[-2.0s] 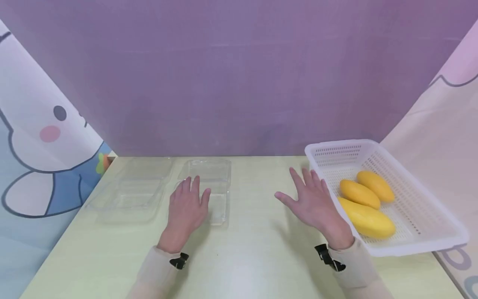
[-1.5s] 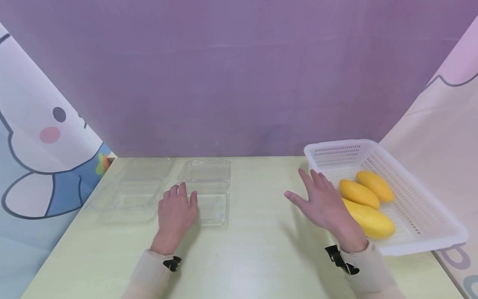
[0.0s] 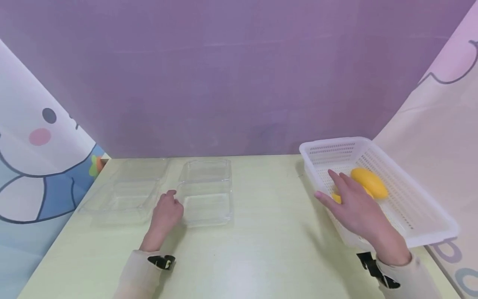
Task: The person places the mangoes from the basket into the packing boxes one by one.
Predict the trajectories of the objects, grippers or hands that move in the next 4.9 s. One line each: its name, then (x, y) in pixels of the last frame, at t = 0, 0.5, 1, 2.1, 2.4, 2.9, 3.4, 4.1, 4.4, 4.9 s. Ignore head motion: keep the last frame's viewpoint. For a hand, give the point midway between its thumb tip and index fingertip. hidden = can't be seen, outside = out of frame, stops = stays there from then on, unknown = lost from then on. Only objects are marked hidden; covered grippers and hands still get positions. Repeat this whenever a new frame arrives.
large yellow mango: (338, 199) (338, 199) (338, 199) (338, 199) (346, 207) (347, 206) (348, 208) (347, 203) (350, 200) (350, 192)
clear plastic clamshell box: (207, 199) (214, 199) (221, 200) (225, 201) stops
left hand: (172, 198) (181, 196) (190, 196) (194, 196) stops
right hand: (323, 182) (336, 185) (343, 195) (345, 208) (345, 207) (349, 205) (346, 205) (347, 195) (350, 192) (355, 181)

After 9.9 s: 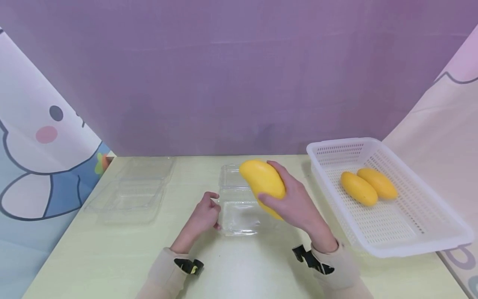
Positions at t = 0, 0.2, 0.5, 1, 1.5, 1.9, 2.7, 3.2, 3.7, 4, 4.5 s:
large yellow mango: (264, 187) (261, 188) (256, 191) (252, 195) (247, 202) (246, 204) (246, 211) (247, 211) stops
right hand: (262, 178) (257, 180) (252, 183) (248, 187) (243, 195) (243, 198) (240, 207) (242, 207) (244, 206) (245, 202) (256, 187)

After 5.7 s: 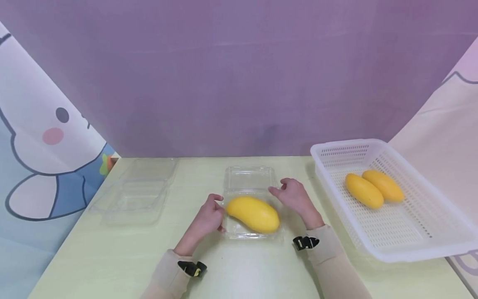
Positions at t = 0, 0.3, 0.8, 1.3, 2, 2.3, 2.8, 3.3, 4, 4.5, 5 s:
right hand: (274, 185) (274, 187) (273, 187) (273, 186) (274, 184) (274, 182) (275, 180) (276, 177) (277, 174) (279, 171) (280, 168)

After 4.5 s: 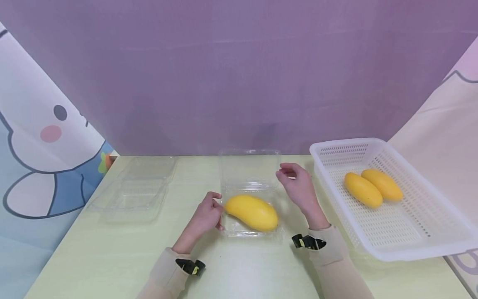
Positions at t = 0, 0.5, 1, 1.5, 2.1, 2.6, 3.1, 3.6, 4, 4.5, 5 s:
right hand: (278, 169) (279, 167) (280, 165) (280, 167) (282, 182) (281, 194) (280, 204) (278, 208) (278, 211) (277, 215) (277, 217)

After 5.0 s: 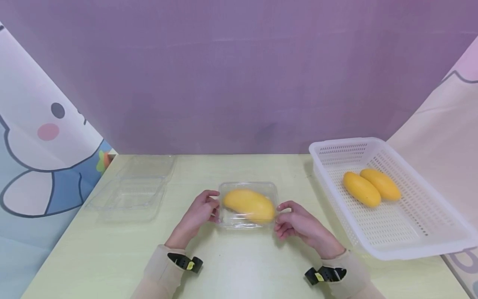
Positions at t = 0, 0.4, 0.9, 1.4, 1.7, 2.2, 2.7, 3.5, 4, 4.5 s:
clear plastic clamshell box: (248, 205) (249, 202) (249, 199) (248, 197) (248, 196) (249, 196) (249, 197) (250, 197) (251, 195) hidden
right hand: (276, 216) (276, 213) (276, 208) (275, 207) (275, 207) (275, 207) (277, 208) (287, 205) (313, 192) unknown

